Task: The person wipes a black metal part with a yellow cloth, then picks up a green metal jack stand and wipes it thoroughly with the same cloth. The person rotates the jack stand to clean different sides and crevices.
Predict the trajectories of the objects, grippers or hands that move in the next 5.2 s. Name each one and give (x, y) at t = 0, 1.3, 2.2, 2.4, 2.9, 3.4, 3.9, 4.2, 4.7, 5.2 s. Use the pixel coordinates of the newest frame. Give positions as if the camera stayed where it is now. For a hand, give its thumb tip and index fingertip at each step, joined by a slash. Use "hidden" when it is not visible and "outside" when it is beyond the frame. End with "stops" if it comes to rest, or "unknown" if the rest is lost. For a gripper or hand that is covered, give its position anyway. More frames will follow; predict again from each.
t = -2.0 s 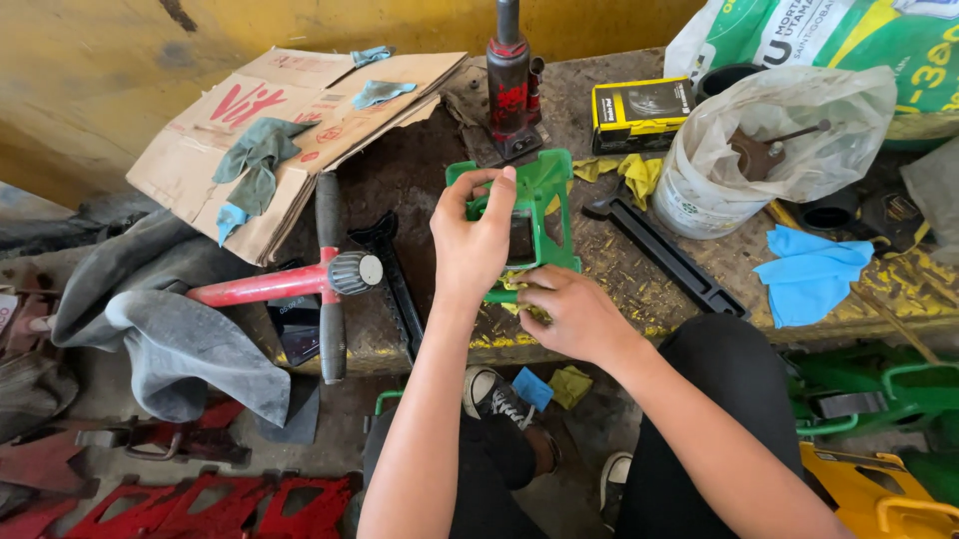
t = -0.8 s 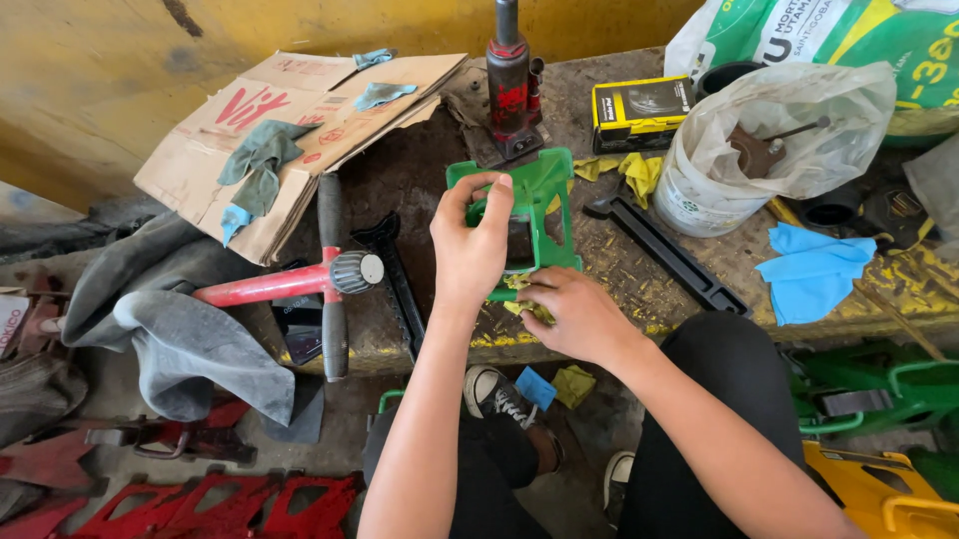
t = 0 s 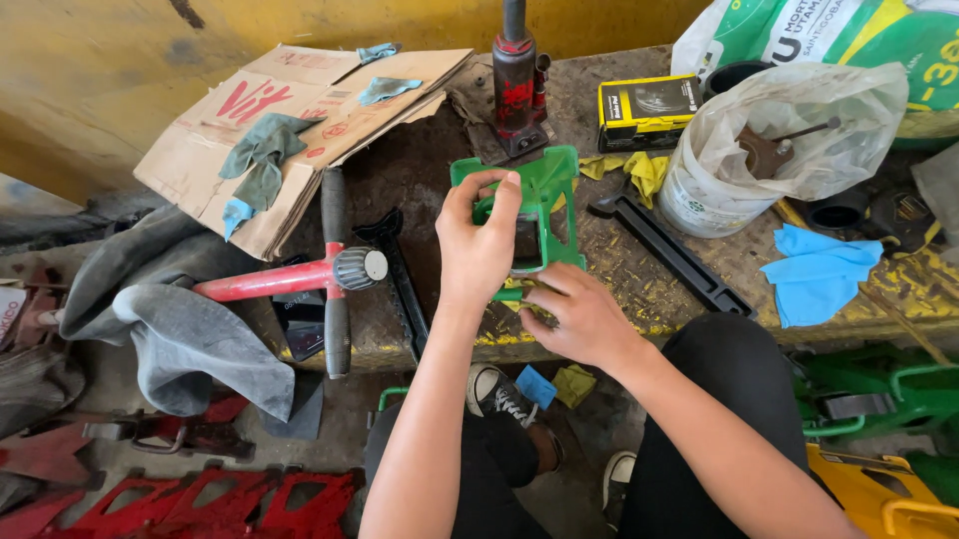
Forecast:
yellow cloth: (533, 305) (542, 300) (547, 299) (547, 299) (544, 312) (549, 305) (548, 305) (542, 307) (545, 306) (561, 303)
right hand: (524, 314)/(530, 302) (531, 306)/(532, 287) (536, 304)/(539, 285) (536, 302)/(540, 285) (530, 306)/(534, 286) (541, 299)/(547, 279) (540, 300)/(546, 281) (534, 305)/(541, 286) (537, 300)/(546, 284) (567, 270)/(563, 270)

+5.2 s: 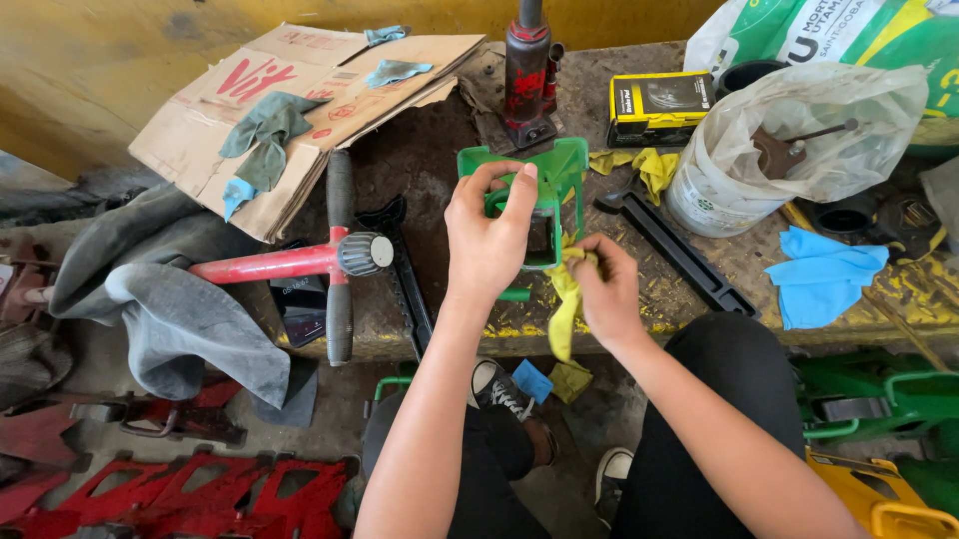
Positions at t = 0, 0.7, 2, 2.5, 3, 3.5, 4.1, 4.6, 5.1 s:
yellow cloth: (566, 296) (576, 267) (571, 258) (574, 263) stops
right hand: (573, 264)/(569, 264) (584, 245)/(585, 237) (573, 258)/(579, 245) (570, 266)/(579, 250) (567, 269)/(574, 249) (567, 264)/(574, 251) (567, 267)/(572, 253) (565, 270)/(572, 254) (570, 264)/(572, 243)

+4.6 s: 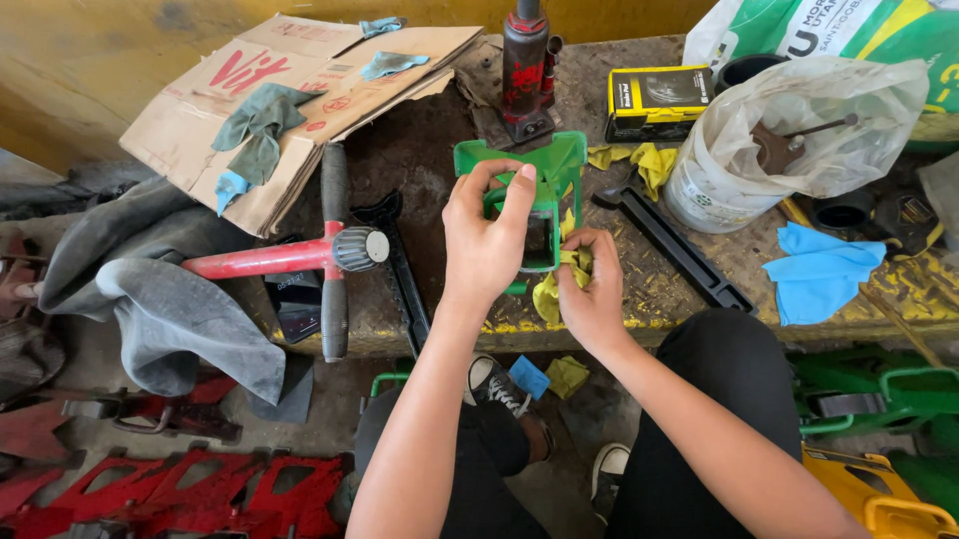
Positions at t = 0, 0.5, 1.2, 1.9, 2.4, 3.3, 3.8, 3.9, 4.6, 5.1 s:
green metal jack stand: (542, 202) (542, 202) (544, 205) (544, 206) (545, 209) (540, 212) (545, 211) (543, 210) (540, 213) (535, 227)
yellow cloth: (566, 266) (567, 264) (559, 277) (557, 279) (561, 280) (565, 261) (582, 250) (589, 245) (573, 202) (569, 179)
left hand: (527, 173)/(517, 169) (526, 173)/(516, 169) (528, 177)/(518, 173) (527, 178)/(516, 175) (527, 184)/(517, 176) (526, 184)/(517, 180) (528, 191)/(519, 182) (528, 191)/(520, 182) (524, 192)/(519, 179) (520, 213)/(519, 198)
right hand: (563, 267)/(570, 251) (569, 261)/(570, 240) (571, 240)/(572, 233) (569, 243)/(568, 234) (570, 244)/(566, 236) (575, 214)/(553, 226) (637, 193)/(605, 209) (648, 190)/(615, 203) (574, 212)/(575, 180) (567, 170)/(564, 154)

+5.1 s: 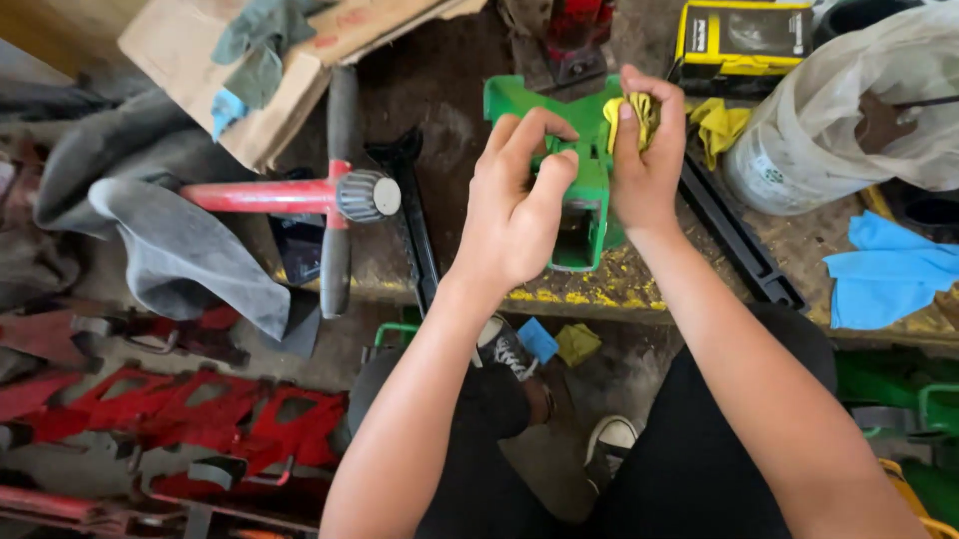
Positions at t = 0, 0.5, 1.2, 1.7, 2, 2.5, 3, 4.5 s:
green metal jack stand: (583, 175) (582, 185) (580, 188) (575, 185) (581, 184) (575, 218) (571, 124) (575, 155)
yellow cloth: (629, 118) (588, 136) (609, 177) (597, 155) (630, 95) (581, 160) (565, 211) (597, 246)
left hand: (567, 156)/(567, 137) (567, 179)/(562, 150) (563, 189)/(558, 177) (557, 184)/(553, 171) (561, 188)/(558, 175) (557, 182)/(562, 166) (582, 187)/(561, 164) (532, 106)/(536, 117)
right hand: (628, 105)/(627, 85) (605, 116)/(585, 123) (641, 185)/(595, 150) (594, 188)/(574, 134) (637, 84)/(621, 77) (602, 141)/(576, 124) (549, 211)/(538, 215) (528, 234)/(585, 235)

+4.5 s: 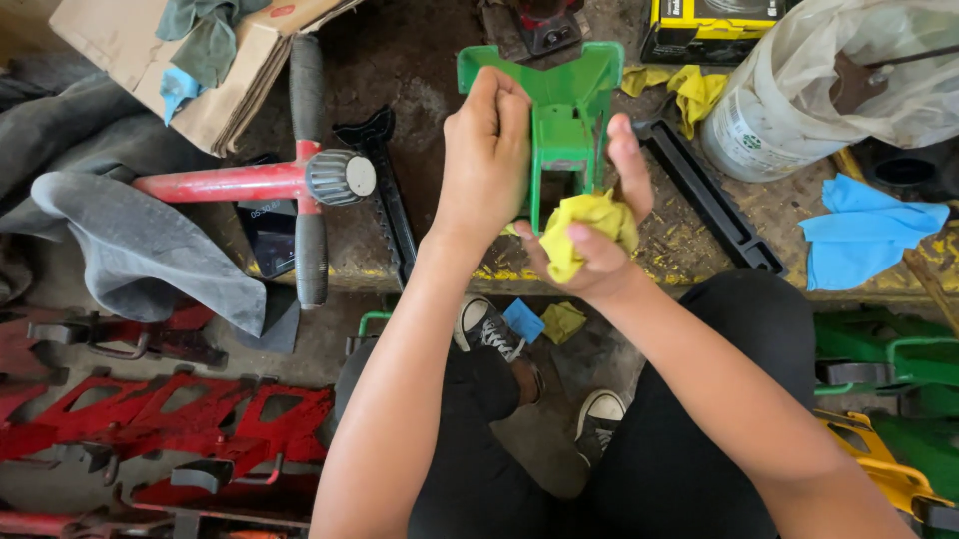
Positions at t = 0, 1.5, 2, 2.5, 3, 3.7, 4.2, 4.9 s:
yellow cloth: (586, 229) (613, 211) (612, 207) (613, 205) (614, 204) (615, 200) (615, 198) (624, 158)
left hand: (512, 87)/(517, 99) (520, 94)/(525, 107) (520, 93)/(523, 109) (523, 89)/(518, 118) stops
right hand: (514, 220)/(575, 218) (523, 223)/(618, 162) (522, 217)/(616, 159) (522, 216)/(617, 155) (580, 238)/(612, 132) (578, 230)/(605, 134) (580, 230)/(607, 137) (593, 179)/(612, 112)

